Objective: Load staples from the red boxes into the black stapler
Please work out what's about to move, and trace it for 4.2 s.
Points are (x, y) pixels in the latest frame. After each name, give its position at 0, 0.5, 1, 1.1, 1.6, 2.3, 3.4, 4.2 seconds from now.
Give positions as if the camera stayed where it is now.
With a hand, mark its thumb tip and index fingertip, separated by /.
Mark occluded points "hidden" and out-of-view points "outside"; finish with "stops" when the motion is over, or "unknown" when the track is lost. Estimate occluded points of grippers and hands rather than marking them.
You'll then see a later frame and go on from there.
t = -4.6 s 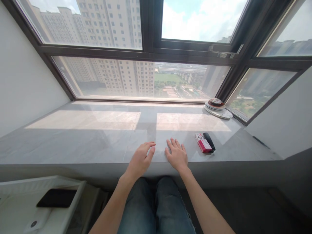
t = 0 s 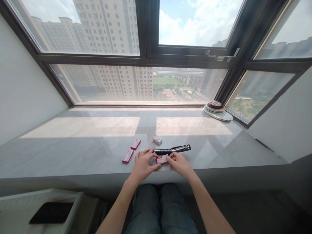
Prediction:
black stapler: (170, 151) (170, 151) (170, 151) (170, 151) (170, 151) (167, 146) (159, 150) (165, 144)
red staple box: (136, 144) (136, 144) (136, 144) (136, 144) (136, 144) (136, 144) (136, 144) (147, 143)
red staple box: (162, 159) (163, 160) (157, 160) (157, 160) (164, 160) (163, 158) (137, 154) (151, 150)
left hand: (160, 166)/(158, 158) (158, 165)/(157, 158) (157, 165)/(157, 157) (157, 164)/(157, 157) (153, 159)/(152, 163) (162, 156)/(161, 154) (138, 155)/(137, 152) (154, 151)/(151, 140)
right hand: (169, 155)/(171, 161) (168, 153)/(167, 151) (156, 151)/(156, 152) (157, 156)/(156, 156) (173, 157)/(175, 163) (177, 142)/(176, 142) (160, 150)/(163, 147) (163, 141)/(166, 140)

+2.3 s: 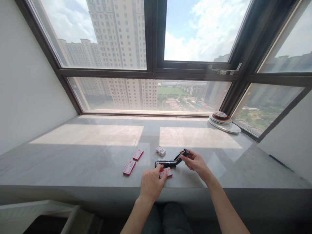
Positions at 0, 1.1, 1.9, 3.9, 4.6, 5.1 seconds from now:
black stapler: (172, 162) (163, 165) (169, 157) (124, 159) stops
red staple box: (129, 168) (133, 166) hidden hidden (110, 164) (110, 164)
red staple box: (138, 154) (139, 156) (151, 154) hidden (115, 153) (115, 153)
red staple box: (166, 173) (139, 167) (154, 163) (116, 166) stops
small white patterned box: (160, 151) (160, 151) (159, 153) (119, 154) stops
left hand: (166, 170)/(164, 167) (141, 167)/(139, 164) (157, 164)/(154, 151) (111, 159)/(114, 153) (156, 165)/(155, 154) (157, 165)/(156, 154)
right hand: (182, 156)/(181, 154) (163, 163)/(166, 160) (167, 153)/(170, 152) (155, 159)/(155, 155) (159, 166)/(163, 155) (159, 165)/(164, 155)

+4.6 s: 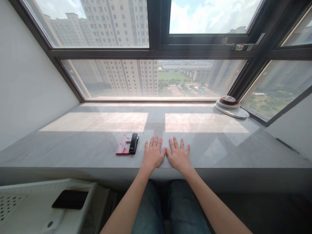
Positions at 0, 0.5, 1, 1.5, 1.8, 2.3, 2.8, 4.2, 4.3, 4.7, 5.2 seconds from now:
black stapler: (134, 144) (134, 144) (134, 144) (134, 144) (134, 144) (144, 141) (161, 143) (171, 140) stops
red staple box: (126, 149) (126, 149) (126, 149) (126, 149) (126, 149) (126, 149) (126, 149) (126, 149) (129, 146) (165, 154) (173, 151)
left hand: (165, 148)/(163, 139) (165, 148)/(163, 139) (165, 149)/(163, 139) (164, 149)/(163, 140) (163, 159)/(165, 147) (159, 169)/(163, 160) (165, 157)/(164, 147) (142, 152)/(133, 144) (140, 155)/(133, 147) (161, 159)/(162, 152) (164, 156)/(164, 146)

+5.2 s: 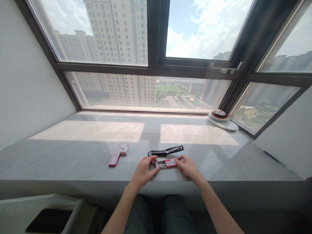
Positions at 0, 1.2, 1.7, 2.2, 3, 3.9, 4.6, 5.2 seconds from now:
black stapler: (165, 152) (165, 152) (163, 154) (162, 154) (160, 155) (176, 155) (164, 160) (164, 160)
red staple box: (114, 160) (114, 160) (114, 160) (114, 160) (114, 160) (114, 160) (114, 160) (127, 169)
red staple box: (167, 163) (165, 166) (165, 166) (165, 166) (165, 166) (164, 166) (157, 171) (157, 171)
strip of staples: hidden (165, 163) (156, 155) hidden hidden hidden hidden hidden
left hand: (158, 168)/(158, 158) (161, 165)/(163, 162) (155, 159)/(153, 155) (155, 160)/(153, 156) (156, 160)/(153, 156) (157, 171)/(171, 164) (152, 167)/(152, 153) (129, 176)/(127, 162)
right hand: (175, 159)/(177, 162) (169, 170)/(168, 165) (160, 157)/(158, 156) (160, 153)/(160, 152) (167, 152)/(167, 148) (176, 154)/(176, 153) (167, 158)/(166, 154) (166, 160)/(165, 157)

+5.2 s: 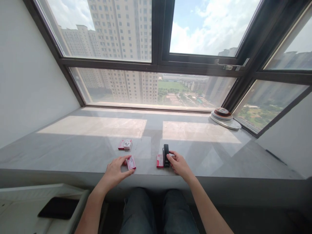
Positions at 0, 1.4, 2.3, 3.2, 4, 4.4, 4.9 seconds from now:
red staple box: (131, 163) (161, 162) (161, 162) hidden hidden hidden hidden
red staple box: (122, 145) (132, 162) (161, 158) stops
small white patterned box: (128, 144) (128, 144) (132, 144) (160, 148) stops
left hand: (133, 169)/(131, 157) (134, 167)/(131, 156) (138, 143)/(136, 139) (159, 147)/(160, 146) stops
right hand: (168, 155)/(167, 152) (168, 155)/(167, 154) (170, 160)/(174, 152) (162, 168)/(163, 155) (162, 167)/(165, 160) stops

